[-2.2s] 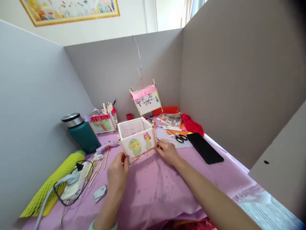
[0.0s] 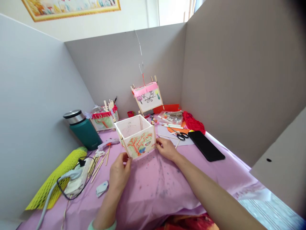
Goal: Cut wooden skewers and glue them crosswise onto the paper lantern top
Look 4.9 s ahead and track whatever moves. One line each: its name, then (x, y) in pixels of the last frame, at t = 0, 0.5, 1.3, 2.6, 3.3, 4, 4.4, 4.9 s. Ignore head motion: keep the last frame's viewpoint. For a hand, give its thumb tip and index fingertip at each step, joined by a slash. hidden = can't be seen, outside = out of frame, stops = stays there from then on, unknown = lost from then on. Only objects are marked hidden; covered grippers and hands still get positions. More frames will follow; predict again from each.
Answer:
short wooden stick: hidden (166, 137) (166, 137) hidden hidden hidden hidden (164, 121)
left hand: (131, 158)/(130, 157) (124, 156)/(125, 155) (124, 160)/(126, 158) (107, 140)/(109, 136) (123, 122)/(128, 122) (115, 119)/(112, 115) (108, 134)/(110, 139) (116, 138)/(118, 143)
right hand: (156, 144)/(154, 144) (154, 150)/(155, 151) (154, 154)/(156, 155) (163, 128)/(158, 131) (153, 123)/(143, 117) (162, 115)/(163, 116) (170, 129)/(171, 132) (170, 126)/(169, 127)

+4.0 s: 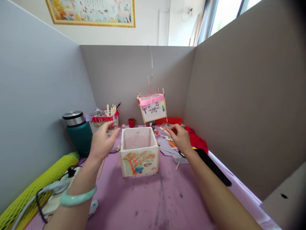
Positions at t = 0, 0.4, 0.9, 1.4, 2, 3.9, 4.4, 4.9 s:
short wooden stick: hidden hidden (169, 134) (144, 112) (137, 136) (173, 148) stops
left hand: (120, 128)/(116, 122) (109, 143)/(109, 148) (117, 148)/(117, 153) (111, 149)/(115, 150) (122, 152)/(121, 147) (110, 163)/(107, 162) (97, 160)/(98, 163) unknown
right hand: (168, 129)/(169, 129) (174, 145)/(174, 147) (174, 141)/(173, 141) (145, 116)/(146, 116) (140, 139)/(140, 140) (171, 150)/(171, 152) stops

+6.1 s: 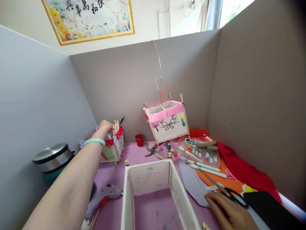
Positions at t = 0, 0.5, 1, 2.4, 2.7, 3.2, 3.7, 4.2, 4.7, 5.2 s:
long wooden skewer: (115, 128) (113, 129) (97, 117) hidden hidden hidden hidden (176, 202) (149, 172) (146, 189)
pair of long wooden skewers: (116, 128) (116, 129) (102, 115) outside outside outside outside stops
left hand: (117, 125)/(114, 125) (115, 120)/(113, 120) (86, 86)/(90, 93) outside outside outside unknown
right hand: (212, 204)/(204, 199) (210, 205)/(204, 203) (212, 210)/(207, 207) unknown

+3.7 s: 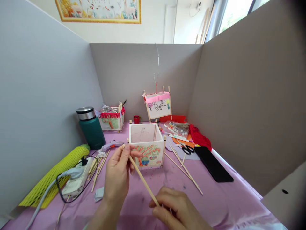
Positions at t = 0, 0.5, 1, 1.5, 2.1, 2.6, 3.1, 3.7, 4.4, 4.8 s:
long wooden skewer: (146, 185) (154, 106) (144, 119) (142, 126) (144, 128) (145, 131) (146, 132) (148, 132) (140, 120) (136, 114)
left hand: (131, 146)/(134, 148) (115, 120)/(117, 121) (132, 121)/(130, 121) (132, 122)/(131, 122) (132, 122)/(131, 121) (130, 122)/(128, 120) (130, 124)/(130, 122) (130, 123)/(132, 120) (118, 109)/(120, 104) (116, 110)/(117, 96)
right hand: (152, 209)/(149, 216) (154, 124)/(156, 134) (148, 126)/(149, 129) (148, 131)/(148, 134) (148, 132)/(149, 135) (149, 134)/(150, 136) (149, 135)/(150, 136) (150, 135)/(150, 135) (144, 124)/(145, 127) (135, 117)/(133, 115)

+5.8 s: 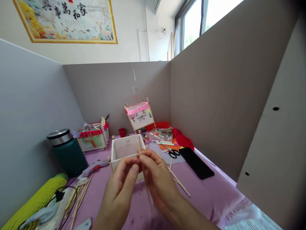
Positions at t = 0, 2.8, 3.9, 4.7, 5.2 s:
long wooden skewer: (144, 174) (152, 195) (160, 199) (125, 203) (119, 209)
red-handled pruning shears: (165, 131) (163, 132) (168, 179) (171, 200) (167, 200)
left hand: (137, 166)/(138, 163) (150, 192)/(152, 200) (161, 206)/(164, 198) (144, 176)/(147, 188) (146, 177)/(150, 189)
right hand: (141, 157)/(140, 156) (163, 141)/(164, 138) (166, 188)/(156, 182) (164, 222)/(158, 196) (161, 219)/(155, 205)

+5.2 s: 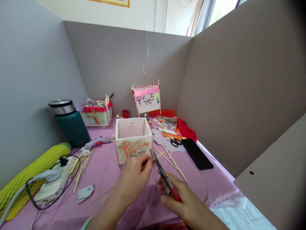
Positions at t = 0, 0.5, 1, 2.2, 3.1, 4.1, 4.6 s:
long wooden skewer: (122, 183) (120, 183) (118, 182) (118, 181) (118, 182) (114, 184) (118, 183)
red-handled pruning shears: (167, 182) (166, 183) (166, 183) (167, 181) (167, 179) (181, 172) (169, 148)
left hand: (151, 159)/(153, 171) (149, 159)/(150, 171) (149, 159)/(151, 170) (147, 162)/(151, 163) (148, 160)/(150, 165) (146, 160)/(146, 171) (142, 164)/(143, 174)
right hand: (163, 198)/(157, 185) (161, 197)/(153, 174) (161, 196)/(153, 177) (164, 198)/(156, 179) (164, 196)/(158, 183) (176, 189)/(168, 177) (162, 154)/(170, 148)

